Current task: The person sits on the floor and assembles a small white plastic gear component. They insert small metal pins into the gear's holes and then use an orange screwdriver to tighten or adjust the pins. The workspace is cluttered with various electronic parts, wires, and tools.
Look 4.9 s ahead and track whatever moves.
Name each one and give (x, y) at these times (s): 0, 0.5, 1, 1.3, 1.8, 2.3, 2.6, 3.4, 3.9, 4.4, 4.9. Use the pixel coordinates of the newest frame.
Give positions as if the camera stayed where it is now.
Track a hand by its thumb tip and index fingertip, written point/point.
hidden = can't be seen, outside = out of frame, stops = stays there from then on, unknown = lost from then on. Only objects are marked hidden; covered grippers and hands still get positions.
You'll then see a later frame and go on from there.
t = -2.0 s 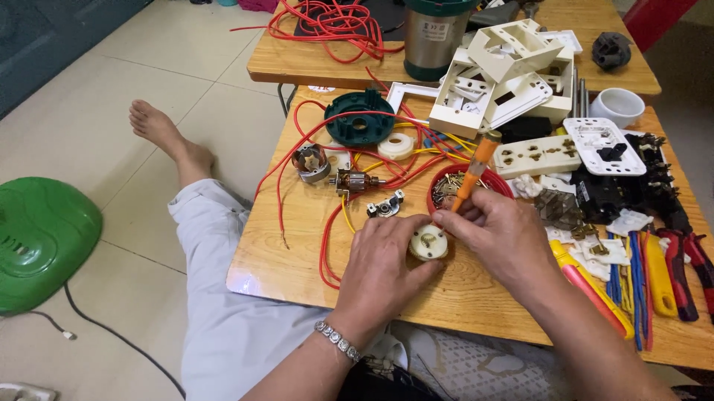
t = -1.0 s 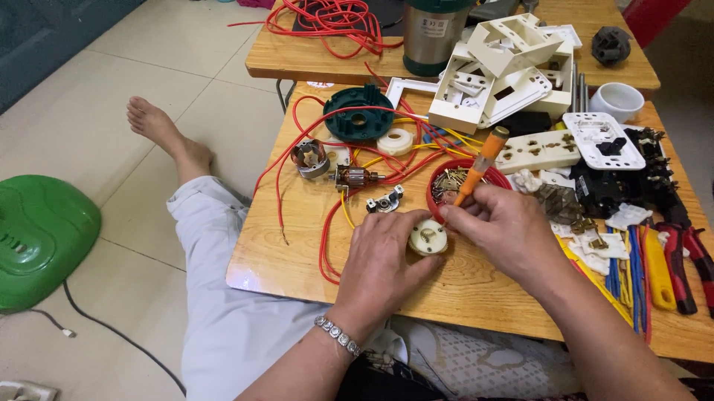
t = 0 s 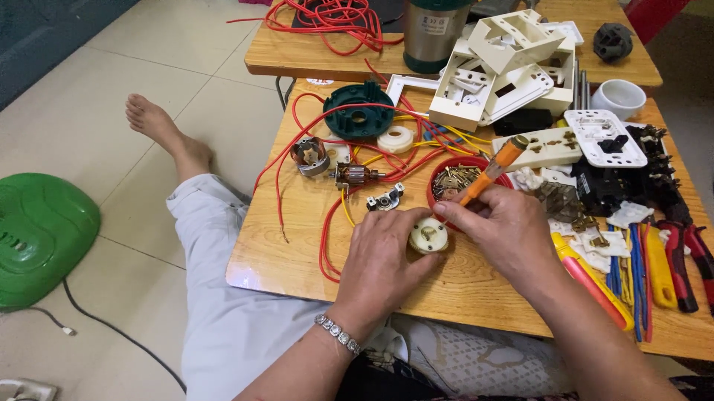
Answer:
orange screwdriver: (486, 177) (480, 175) (489, 175) (487, 175) (484, 168) (487, 161) (482, 166) stops

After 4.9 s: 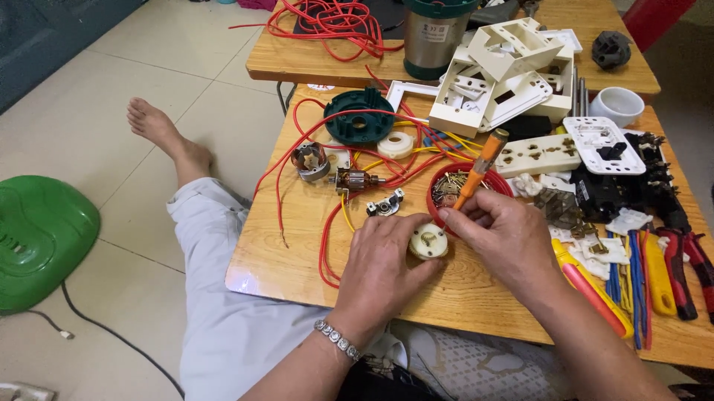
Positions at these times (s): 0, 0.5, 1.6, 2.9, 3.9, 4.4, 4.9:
orange screwdriver: (476, 175) (481, 178) (481, 182) (492, 183) stops

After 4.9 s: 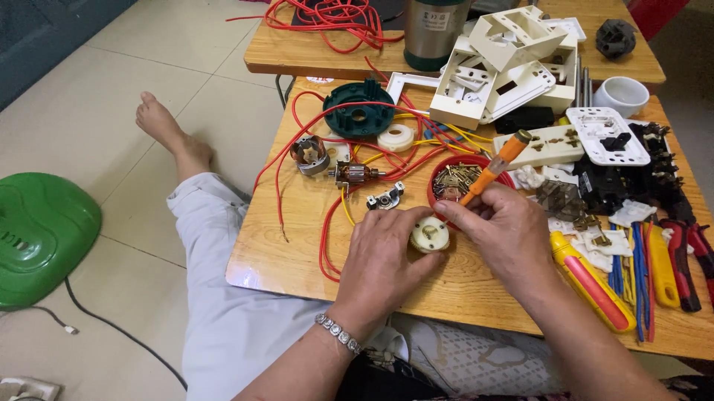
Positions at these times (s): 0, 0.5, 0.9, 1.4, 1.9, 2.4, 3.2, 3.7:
white plastic gear with metal pins: (430, 234) (430, 235) (430, 233) (423, 226) (416, 213) (427, 212) (430, 200) (427, 199)
orange screwdriver: (489, 175) (489, 171) (504, 168) (519, 231) (483, 247) (509, 215) (515, 221) (511, 226)
left hand: (444, 257)/(432, 213) (441, 258)/(432, 213) (440, 257)/(429, 214) (434, 249)/(420, 205) (450, 230)/(416, 200) (455, 211)/(424, 197) (430, 200)/(418, 175) (439, 211)/(422, 178)
right hand: (448, 207)/(463, 219) (440, 207)/(465, 221) (457, 194)/(471, 208) (485, 226)/(476, 210) (506, 226)/(479, 193) (532, 202)/(536, 186) (525, 209)/(520, 186) (519, 213)/(508, 195)

